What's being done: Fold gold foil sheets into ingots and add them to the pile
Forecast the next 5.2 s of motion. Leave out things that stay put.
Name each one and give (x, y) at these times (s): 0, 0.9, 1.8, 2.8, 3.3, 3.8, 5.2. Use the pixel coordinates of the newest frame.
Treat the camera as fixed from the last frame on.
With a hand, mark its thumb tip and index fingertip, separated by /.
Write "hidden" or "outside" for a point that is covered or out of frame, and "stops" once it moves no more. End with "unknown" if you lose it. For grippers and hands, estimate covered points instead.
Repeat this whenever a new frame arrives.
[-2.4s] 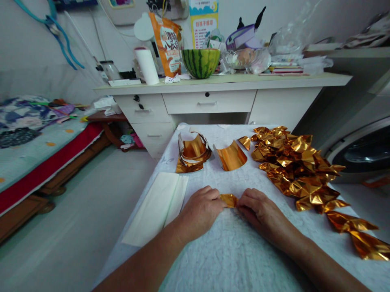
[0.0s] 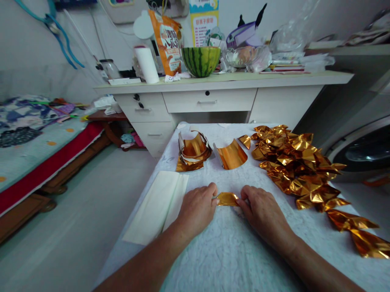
left hand: (215, 200)/(216, 197) (220, 202)/(220, 203) (214, 200)/(214, 203) (210, 199)/(215, 199) (211, 200)/(223, 196) stops
right hand: (239, 199)/(241, 203) (230, 202)/(232, 204) (232, 200)/(232, 204) (222, 200)/(230, 200) (235, 200)/(232, 199) (244, 200)/(235, 196) (242, 202)/(238, 200)

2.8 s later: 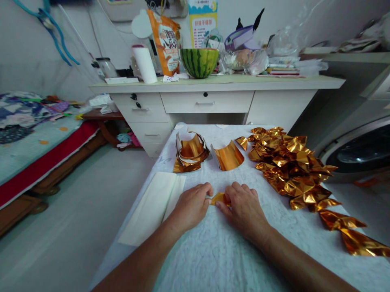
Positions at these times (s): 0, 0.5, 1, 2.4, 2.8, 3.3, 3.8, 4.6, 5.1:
folded gold foil ingot: (219, 199) (220, 198) (224, 199) (226, 197) (225, 198) (225, 199) (226, 200) (228, 204) (231, 201)
left hand: (207, 200)/(212, 200) (208, 201)/(219, 197) (209, 200)/(220, 197) (215, 202)/(220, 199) (216, 198)/(220, 200) (216, 196)/(220, 199) (214, 199)/(221, 197) (216, 194)/(217, 197) (220, 203)/(220, 200)
right hand: (218, 201)/(227, 201) (231, 201)/(228, 200) (241, 201)/(232, 197) (238, 203)/(234, 200) (237, 204)/(233, 203) (236, 201)/(233, 202) (237, 200)/(235, 201) (240, 203)/(240, 204) (244, 200)/(244, 201)

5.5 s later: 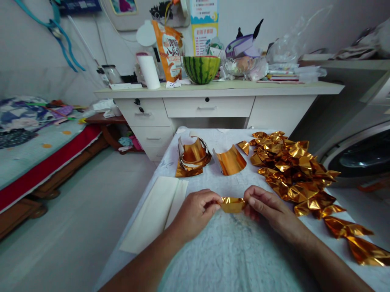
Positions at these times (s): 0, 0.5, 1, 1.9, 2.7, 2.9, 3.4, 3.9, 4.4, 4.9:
left hand: (219, 206)/(224, 207) (220, 205)/(221, 206) (218, 204)/(220, 210) (215, 200)/(218, 207) (218, 202)/(220, 208) (218, 203)/(221, 208) (218, 202)/(220, 208) (217, 199)/(222, 196) stops
right hand: (246, 199)/(247, 206) (241, 203)/(244, 209) (240, 202)/(240, 206) (237, 204)/(236, 210) (237, 203)/(237, 209) (239, 201)/(239, 208) (238, 203)/(237, 209) (239, 204)/(241, 206) (238, 205)/(237, 206) (238, 210)/(234, 198)

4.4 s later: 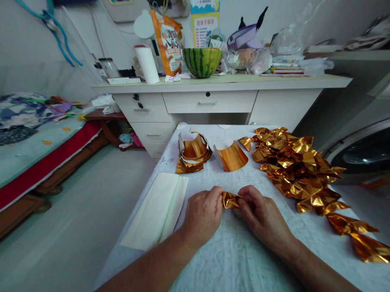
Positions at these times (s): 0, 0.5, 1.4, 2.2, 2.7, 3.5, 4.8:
folded gold foil ingot: (230, 200) (231, 199) (237, 206) (239, 207) (237, 208) (237, 205) (247, 190)
left hand: (218, 197)/(223, 196) (216, 201)/(222, 195) (228, 204)/(223, 202) (231, 208)/(224, 202) (231, 205)/(224, 201) (228, 203)/(223, 200) (219, 205)/(227, 190)
right hand: (239, 201)/(239, 203) (239, 207)/(236, 195) (250, 204)/(249, 203) (252, 199)/(253, 205) (248, 204)/(251, 207) (249, 202)/(250, 202) (257, 189)/(259, 191)

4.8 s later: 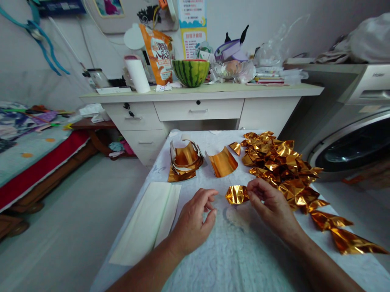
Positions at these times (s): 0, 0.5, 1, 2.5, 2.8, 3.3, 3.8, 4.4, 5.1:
folded gold foil ingot: (237, 195) (292, 177) hidden hidden hidden hidden hidden hidden hidden
gold foil sheet with white back: (222, 163) (222, 163) (222, 163) (223, 164) (225, 165) (234, 175) (231, 190) (231, 194) (224, 204)
left hand: (211, 212)/(219, 196) (211, 216)/(221, 205) (212, 216)/(221, 207) (214, 216)/(222, 216) (214, 216)/(223, 216) (212, 215)/(218, 215) (204, 208)/(208, 179) (208, 203)/(214, 204) (214, 217)/(216, 217)
right hand: (247, 193)/(248, 195) (307, 179)/(303, 176) (300, 178)/(297, 176) (236, 165)/(238, 171) (241, 167)/(239, 172) (253, 174)/(252, 180) (250, 182)/(253, 188) (246, 184)/(246, 187) (238, 210)/(242, 215)

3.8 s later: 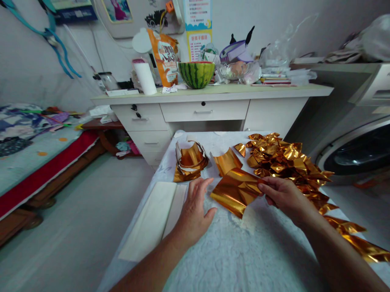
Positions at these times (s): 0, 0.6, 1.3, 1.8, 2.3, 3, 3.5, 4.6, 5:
gold foil sheet with white back: (236, 191) (237, 196) (229, 205) (227, 206) (226, 205) (227, 219) (227, 207) (230, 212) (233, 215)
left hand: (209, 208)/(213, 180) (213, 204)/(218, 205) (219, 218)/(221, 218) (211, 205)/(210, 206) (214, 200)/(213, 203) (208, 198)/(209, 184) (210, 207)/(212, 205) (206, 208)/(217, 197) (207, 213)/(221, 211)
right hand: (255, 184)/(258, 190) (251, 186)/(251, 189) (244, 212)/(247, 216) (240, 197)/(241, 201) (239, 197)/(238, 200) (240, 195)/(243, 188) (248, 186)/(249, 191) (253, 207)/(243, 206) (254, 208)/(244, 209)

